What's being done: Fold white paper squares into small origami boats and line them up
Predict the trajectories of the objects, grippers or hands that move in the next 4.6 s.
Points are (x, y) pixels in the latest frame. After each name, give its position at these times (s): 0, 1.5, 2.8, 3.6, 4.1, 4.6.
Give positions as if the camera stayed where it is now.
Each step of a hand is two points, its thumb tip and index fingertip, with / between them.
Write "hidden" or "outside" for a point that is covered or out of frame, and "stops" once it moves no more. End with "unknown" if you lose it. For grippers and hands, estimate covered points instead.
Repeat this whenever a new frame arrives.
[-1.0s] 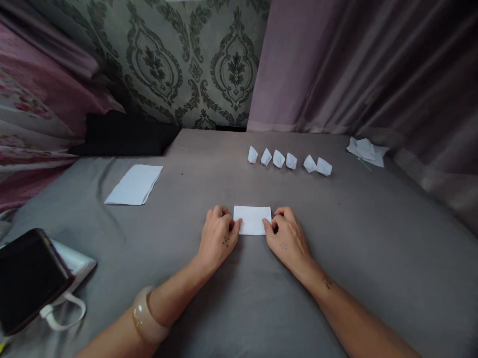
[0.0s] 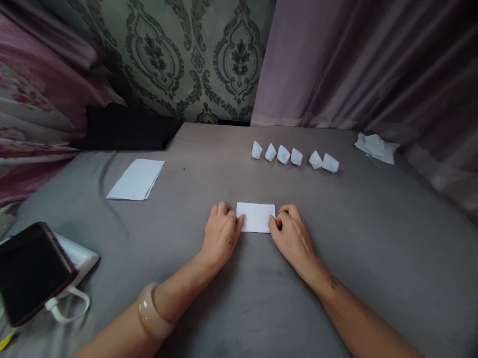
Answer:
white folded paper sheet: (255, 217) (255, 217) (265, 219) (263, 227) (263, 218) (262, 217)
left hand: (243, 217)/(237, 226) (232, 228)/(243, 219) (252, 227)/(265, 218) (252, 237)/(260, 233) (252, 220)/(253, 225) (252, 213)/(248, 224)
right hand: (272, 217)/(274, 227) (269, 228)/(272, 212) (277, 224)/(277, 236) (276, 245)/(261, 232) (271, 220)/(270, 229) (270, 216)/(274, 228)

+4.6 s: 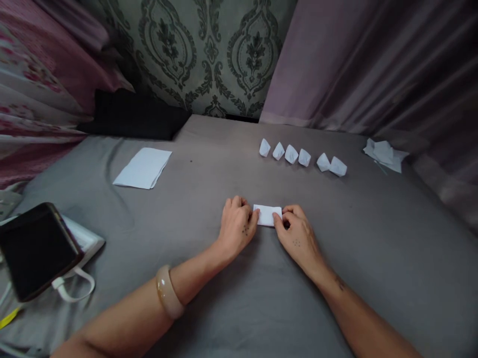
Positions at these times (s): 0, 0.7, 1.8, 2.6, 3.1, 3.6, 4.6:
left hand: (258, 210)/(253, 221) (258, 209)/(251, 221) (255, 209)/(255, 208) (255, 214)/(259, 215) (249, 223)/(261, 216) (250, 219)/(261, 216) (248, 223)/(258, 212)
right hand: (276, 215)/(279, 227) (275, 213)/(280, 226) (275, 218)/(267, 216) (267, 218)/(265, 218) (265, 222)/(266, 218) (268, 223)/(267, 216) (284, 230)/(272, 221)

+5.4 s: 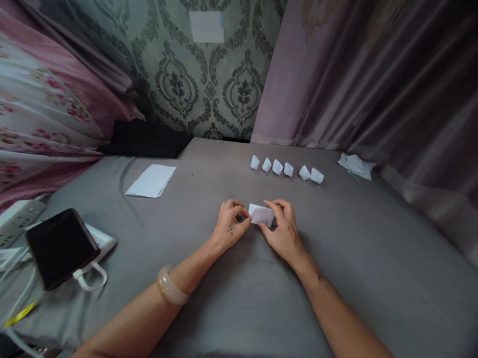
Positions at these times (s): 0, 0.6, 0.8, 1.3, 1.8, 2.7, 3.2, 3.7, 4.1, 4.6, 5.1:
white folded paper sheet: (261, 215) (259, 210) (251, 208) (248, 214) stops
left hand: (249, 218)/(249, 219) (250, 215)/(256, 213) (237, 216)/(248, 210) (240, 228)/(245, 224) (244, 222)/(247, 226) (243, 220)/(243, 223) (243, 220)/(242, 222) (244, 220)/(242, 222) (242, 219)/(246, 218) (244, 220)/(253, 219) (236, 209)/(237, 205)
right hand: (262, 222)/(264, 204) (264, 220)/(256, 219) (261, 223)/(253, 221) (260, 227)/(251, 224) (258, 217)/(254, 220) (256, 214)/(256, 218) (255, 213)/(256, 217) (255, 212)/(257, 217) (255, 213)/(260, 217) (266, 219)/(257, 212) (251, 231)/(246, 218)

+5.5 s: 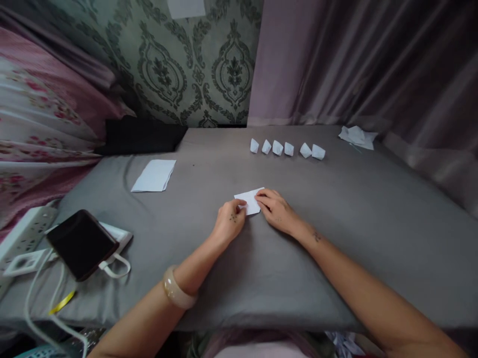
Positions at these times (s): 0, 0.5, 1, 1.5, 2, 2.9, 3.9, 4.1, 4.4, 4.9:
white folded paper sheet: (250, 201) (251, 202) (258, 198) (259, 198) (260, 198) (257, 198) stops
left hand: (243, 208)/(247, 202) (245, 216)/(251, 210) (256, 209)/(257, 212) (256, 205)/(256, 208) (256, 206)/(257, 207) (252, 201)/(247, 204) stops
right hand: (259, 203)/(251, 202) (260, 209)/(253, 204) (274, 213)/(257, 211) (276, 213)/(259, 213) (277, 214)/(259, 211) (275, 215)/(257, 214) (270, 214)/(258, 215) stops

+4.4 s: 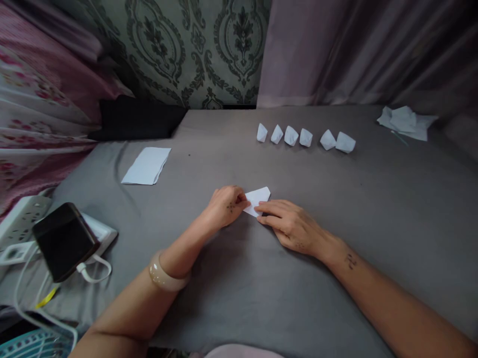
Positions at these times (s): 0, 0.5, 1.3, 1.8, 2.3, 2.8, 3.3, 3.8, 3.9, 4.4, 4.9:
left hand: (249, 203)/(245, 206) (248, 202)/(245, 206) (249, 201)/(245, 203) (267, 249)/(260, 218) (259, 239)/(257, 215) (238, 219)/(237, 207) (243, 204)/(245, 197) (251, 202)/(250, 197) (252, 201)/(251, 198) (253, 200)/(253, 203) (247, 205)/(252, 206)
right hand: (273, 223)/(256, 224) (272, 223)/(256, 223) (273, 222)/(257, 226) (273, 223)/(255, 225) (271, 223)/(256, 223) (274, 223)/(257, 226) (258, 212)/(254, 209) (262, 209)/(260, 192) (262, 208)/(260, 194) (267, 201)/(262, 201) (272, 206)/(263, 205)

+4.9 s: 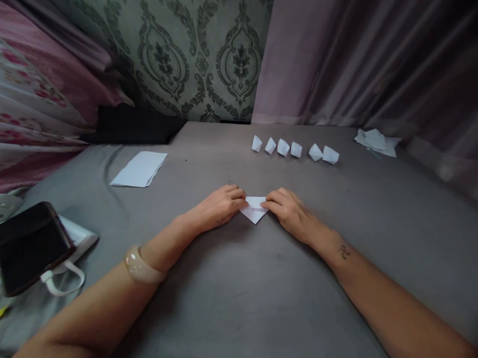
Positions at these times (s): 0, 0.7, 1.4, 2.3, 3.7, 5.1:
left hand: (244, 206)/(248, 209) (238, 221)/(241, 221) (249, 222)/(243, 226) (244, 199)/(243, 202) (246, 210)/(245, 213) (242, 206)/(231, 213)
right hand: (268, 209)/(259, 209) (272, 213)/(265, 214) (262, 218)/(262, 204) (267, 205)/(260, 196) (270, 211)/(268, 216) (268, 206)/(275, 210)

